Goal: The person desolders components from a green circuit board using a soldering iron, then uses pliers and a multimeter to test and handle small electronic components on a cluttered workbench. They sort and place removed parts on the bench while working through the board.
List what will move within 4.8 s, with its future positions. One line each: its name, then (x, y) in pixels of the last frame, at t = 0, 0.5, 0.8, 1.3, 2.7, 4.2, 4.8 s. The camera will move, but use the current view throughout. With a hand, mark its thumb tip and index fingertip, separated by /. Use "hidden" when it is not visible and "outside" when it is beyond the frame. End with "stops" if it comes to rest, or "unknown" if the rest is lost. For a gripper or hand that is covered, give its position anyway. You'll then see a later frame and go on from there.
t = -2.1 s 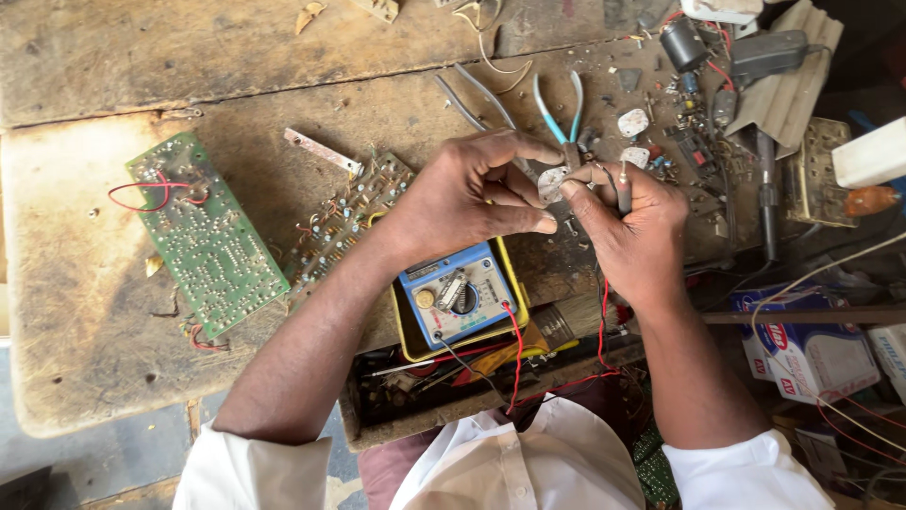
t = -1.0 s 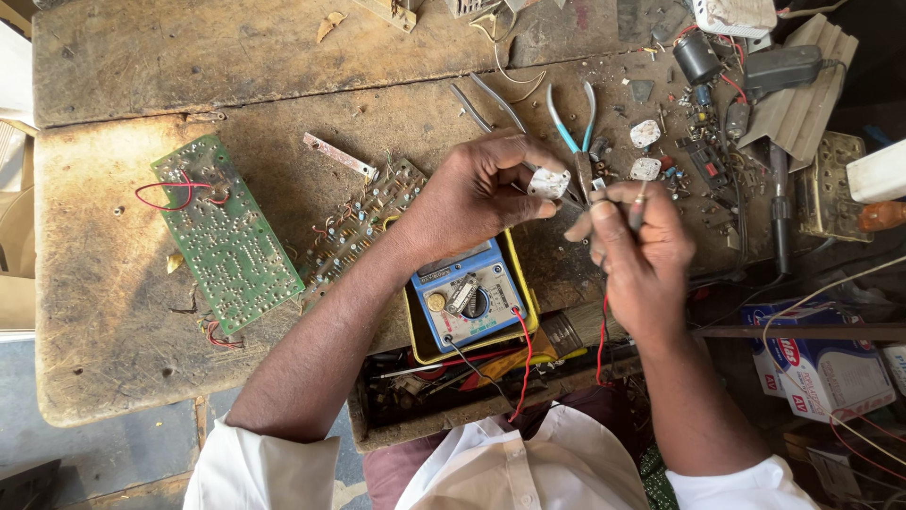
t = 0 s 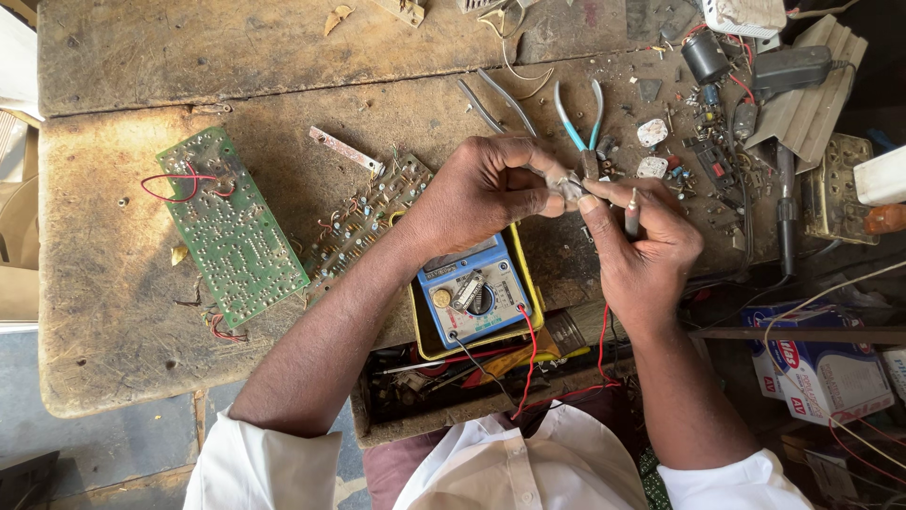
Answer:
multimeter probe with red lead: (631, 214) (630, 213) (629, 215) (647, 215) (613, 213) (611, 225) (617, 226)
right hand: (587, 198)/(592, 182) (586, 199)/(591, 185) (583, 199)/(587, 185) (611, 193)/(632, 162) (597, 205)/(594, 184) (586, 224)/(584, 207) (590, 221)/(588, 204)

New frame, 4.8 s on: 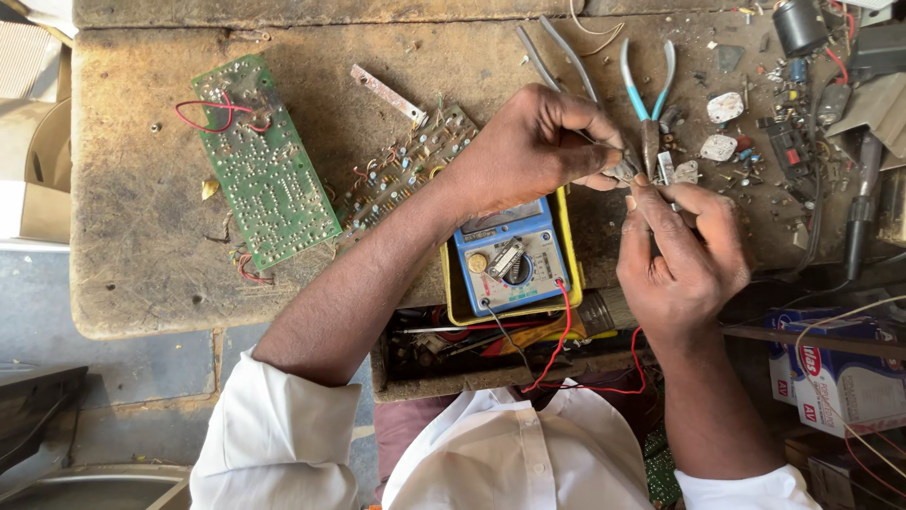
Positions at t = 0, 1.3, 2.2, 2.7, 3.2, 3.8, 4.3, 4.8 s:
silver metal-can power transistor: (620, 167) (617, 173) (617, 174) (621, 176) (619, 169) (612, 186) stops
multimeter probe with red lead: (672, 207) (677, 199) (670, 202) (675, 213) (702, 188) (673, 188) (678, 189) (682, 186)
black multimeter test lead: (633, 181) (642, 179) (636, 184) (645, 189) (665, 181) (641, 187) stops
left hand: (605, 160)/(623, 154) (613, 196)/(642, 153) (611, 195)/(634, 156) (610, 199)/(634, 159) (608, 180)/(637, 150) (624, 164)/(623, 179) stops
right hand: (642, 199)/(645, 180) (648, 191)/(660, 169) (643, 195)/(648, 169) (653, 190)/(671, 159) (678, 187)/(695, 170) (644, 198)/(641, 191) stops

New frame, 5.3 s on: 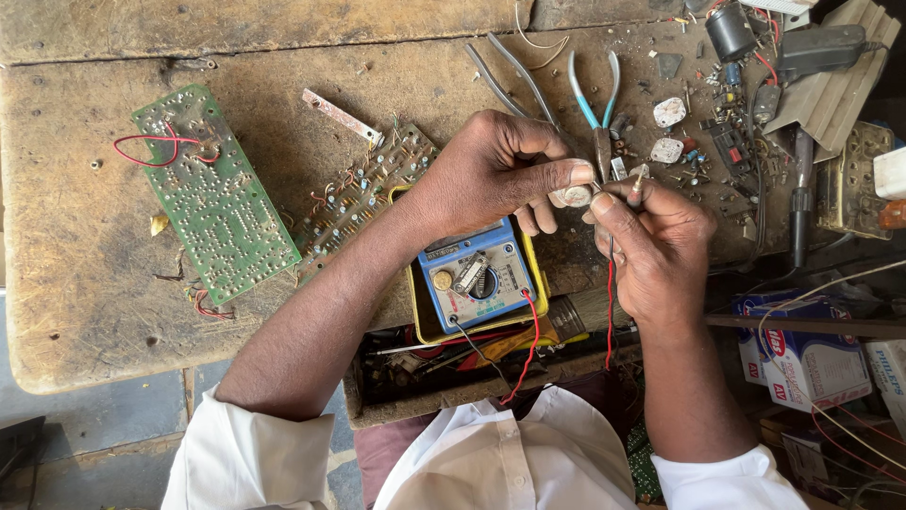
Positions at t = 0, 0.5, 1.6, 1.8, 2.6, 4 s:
silver metal-can power transistor: (571, 195) (667, 98) stops
silver metal-can power transistor: (667, 150) (667, 150) (660, 150) (675, 142) (589, 170) (559, 151)
multimeter probe with red lead: (636, 190) (730, 154) (685, 161) (708, 153) (629, 154) (647, 189)
black multimeter test lead: (597, 191) (682, 209) (690, 269) (677, 259) (611, 208) (604, 176)
left hand: (578, 172)/(582, 184) (570, 157)/(572, 151) (546, 140)/(549, 128) (548, 149)/(555, 134) (569, 186)/(596, 149) (567, 190)/(589, 137)
right hand: (604, 202)/(600, 198) (686, 147)/(685, 154) (672, 158)/(683, 159) (685, 146)/(687, 145) (608, 172)/(601, 171) (614, 178)/(616, 157)

